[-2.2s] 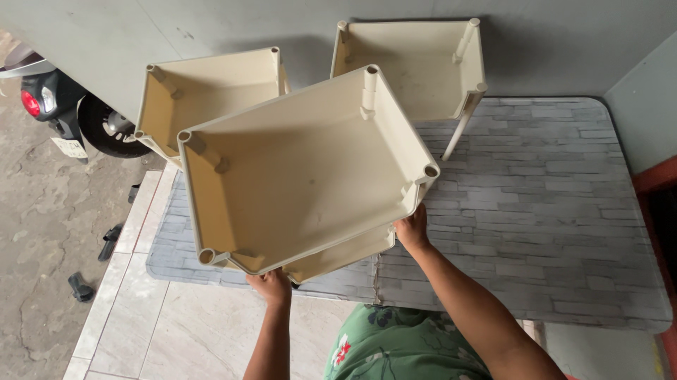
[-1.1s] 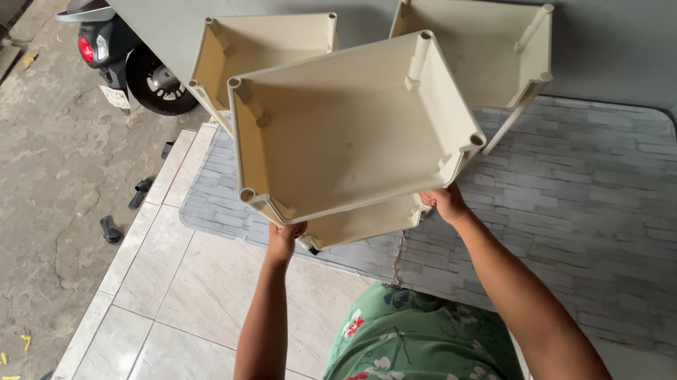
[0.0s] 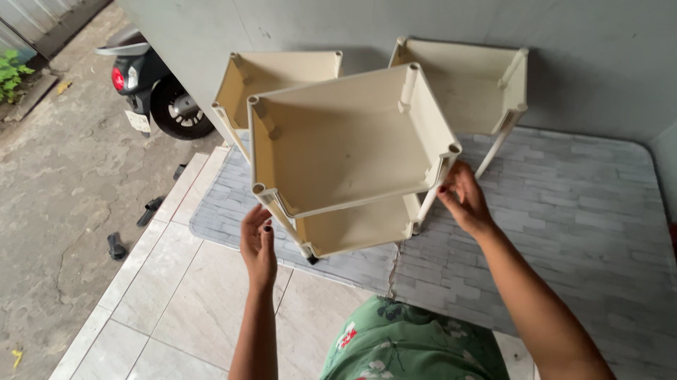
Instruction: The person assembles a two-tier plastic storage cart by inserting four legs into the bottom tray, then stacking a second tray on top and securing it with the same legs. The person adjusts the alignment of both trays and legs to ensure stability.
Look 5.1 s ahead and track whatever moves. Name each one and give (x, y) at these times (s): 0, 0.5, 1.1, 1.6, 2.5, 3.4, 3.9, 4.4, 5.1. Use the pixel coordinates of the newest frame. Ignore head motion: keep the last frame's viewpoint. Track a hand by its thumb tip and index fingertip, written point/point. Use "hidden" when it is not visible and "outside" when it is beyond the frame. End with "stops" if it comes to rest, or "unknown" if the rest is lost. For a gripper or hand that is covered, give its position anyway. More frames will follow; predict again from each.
two-tier cream cart with wheels: (349, 164) (343, 169) (344, 167) (340, 170) (352, 171) (560, 173) (619, 164) (622, 158) (611, 145)
left hand: (267, 226)/(262, 206) (259, 205)/(261, 201) (269, 213)/(263, 210) (261, 212)/(249, 198) (271, 213)/(263, 194) (465, 179)/(475, 154) (526, 171)/(545, 145) (488, 181)/(492, 159) (476, 182)/(481, 165)
right hand: (437, 191)/(441, 164) (437, 158)/(429, 136) (436, 161)/(428, 152) (437, 169)/(427, 143) (447, 181)/(445, 157) outside outside outside (630, 176)/(622, 170)

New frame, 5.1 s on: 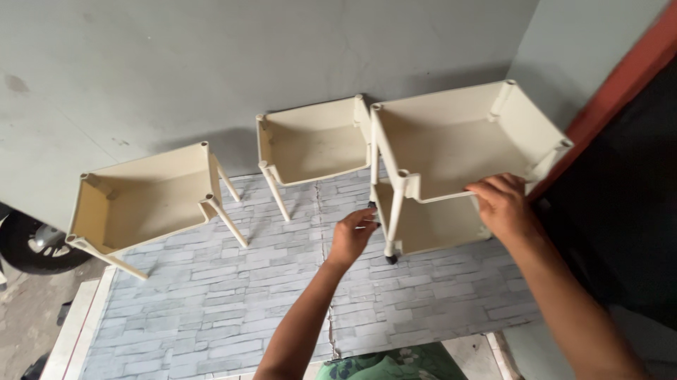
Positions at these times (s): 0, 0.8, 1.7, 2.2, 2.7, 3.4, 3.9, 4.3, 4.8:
two-tier cream cart with wheels: (460, 167) (454, 147) (376, 172) stops
cream tray with legs and open corner sockets: (146, 201) (146, 201) (146, 201) (146, 201) (146, 201) (124, 241) (127, 269) (136, 262) (138, 285)
cream tray with legs and capped corners: (315, 142) (315, 142) (305, 161) (304, 187) stops
left hand: (375, 225)/(374, 209) (296, 199)/(292, 196) (285, 205)/(290, 203) (265, 246)/(265, 242) (204, 248)/(179, 231) (179, 276)/(174, 273) (60, 328)/(20, 325) (69, 322)/(42, 312) (53, 353)/(40, 340)
right hand: (477, 191)/(469, 188) (480, 167)/(472, 164) (470, 173)/(463, 159) (380, 224)/(388, 197) (323, 250)/(317, 240) (283, 264)/(274, 255) (252, 283)/(242, 268) (246, 290)/(230, 261) (262, 302)/(245, 278)

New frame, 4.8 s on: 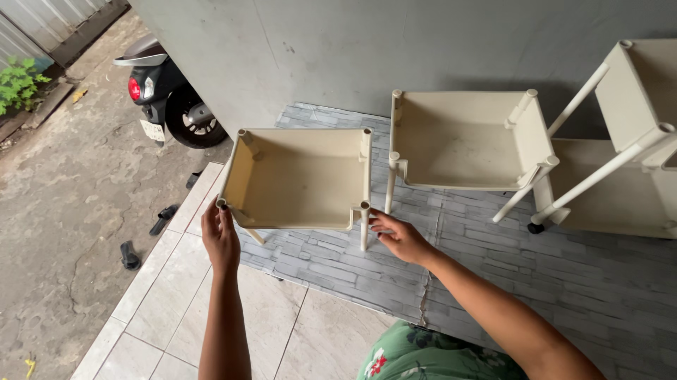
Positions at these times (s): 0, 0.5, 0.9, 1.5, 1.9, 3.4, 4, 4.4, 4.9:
cream tray with legs and open corner sockets: (298, 180) (298, 185) (303, 182) (369, 180) (401, 187) (475, 196) stops
cream tray with legs and capped corners: (468, 142) (466, 140) (480, 87) outside outside (529, 48) (520, 45) (516, 54) (504, 65)
left hand: (224, 209)/(216, 197) (234, 215)/(216, 200) (242, 212)/(228, 206) (306, 206)/(287, 200) (331, 207)/(312, 203) (406, 206)/(399, 194) (392, 201)/(391, 193) stops
right hand: (379, 236)/(370, 209) (459, 171)/(450, 169) (472, 134)/(462, 135) (546, 46)/(524, 49) (557, 2)/(523, 8) (538, 78)/(502, 96) (528, 77)/(492, 89) (529, 77)/(484, 91) (569, 115)/(533, 129)

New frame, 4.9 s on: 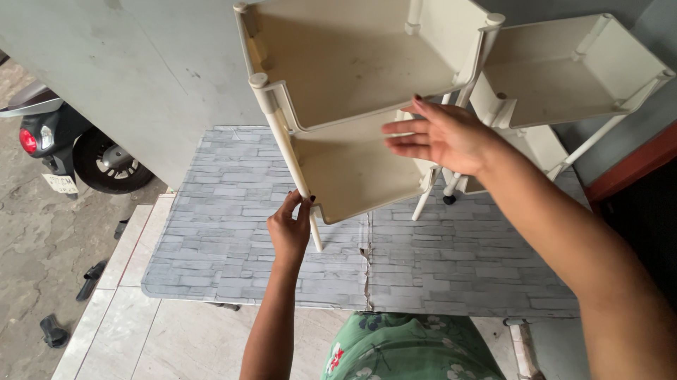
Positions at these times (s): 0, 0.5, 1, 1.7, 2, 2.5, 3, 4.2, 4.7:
cream tray with legs and capped corners: (365, 61) (367, 61) (367, 63) (364, 62) (373, 60) (374, 61) (362, 76) (364, 64) (360, 63)
left hand: (308, 199)/(306, 192) (310, 200)/(304, 188) (308, 201)/(304, 188) (304, 202)/(303, 191) (300, 199)/(299, 181) (314, 199)/(312, 185) (317, 184)/(310, 200) (307, 193)/(305, 185) (309, 212)/(308, 198)
right hand: (419, 96)/(404, 112) (459, 157)/(465, 148) (444, 157)/(438, 148) (445, 157)/(438, 147) (444, 157)/(437, 148) (448, 162)/(442, 145) (437, 137)/(457, 154) (438, 151)/(441, 141) (433, 169)/(433, 162)

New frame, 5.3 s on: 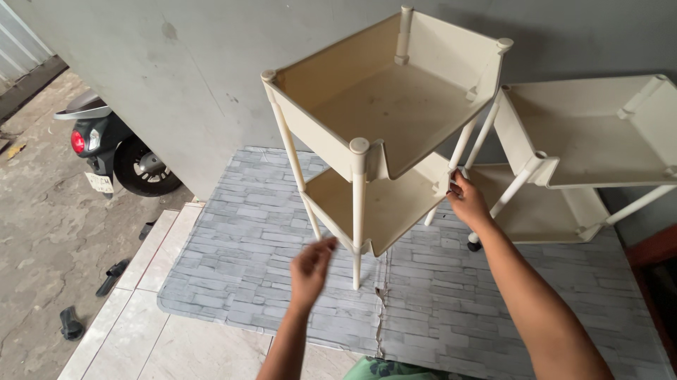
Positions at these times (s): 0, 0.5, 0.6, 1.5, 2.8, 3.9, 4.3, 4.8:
cream tray with legs and capped corners: (383, 95) (381, 93) (382, 95) (393, 93) (398, 95) (395, 95) stops
left hand: (329, 248)/(332, 237) (309, 191)/(303, 179) (307, 192)/(306, 183) (340, 241)/(335, 226) (355, 206)/(341, 223) (351, 197)/(342, 221) (315, 206)/(333, 205) (326, 219)/(343, 223)
right hand: (448, 193)/(450, 167) (405, 227)/(409, 220) (398, 230)/(400, 223) (435, 198)/(431, 192) (452, 218)/(438, 213) (427, 197)/(442, 220) (431, 226)/(434, 216) (430, 239)/(434, 213)

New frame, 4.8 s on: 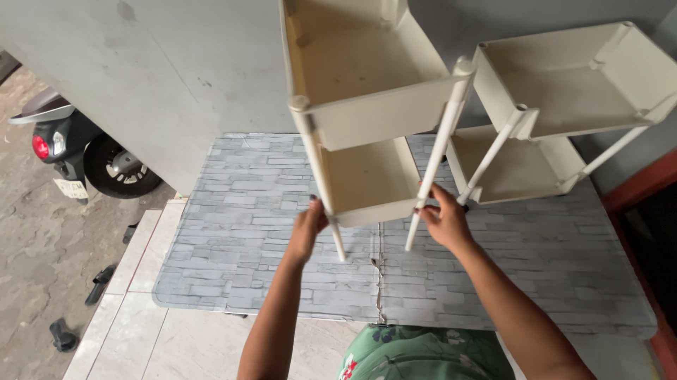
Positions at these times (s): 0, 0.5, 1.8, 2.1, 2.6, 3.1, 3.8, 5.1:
cream tray with legs and open corner sockets: (370, 182) (353, 180) (351, 171) (362, 173) (374, 181) stops
cream tray with legs and capped corners: (368, 61) (346, 76) (347, 64) (361, 63) (379, 66) (384, 83) stops
left hand: (314, 198)/(331, 201) (371, 241)/(360, 219) (282, 179)/(276, 160) (287, 194)/(284, 179) (305, 227)/(302, 213) (309, 236)/(305, 222) (307, 213)/(305, 205) (307, 214)/(304, 205)
right hand: (418, 208)/(419, 182) (432, 179)/(421, 154) (410, 205)/(417, 186) (427, 200)/(426, 179) (448, 186)/(441, 183) (452, 192)/(444, 177) (469, 179)/(459, 168) (462, 182)/(455, 178)

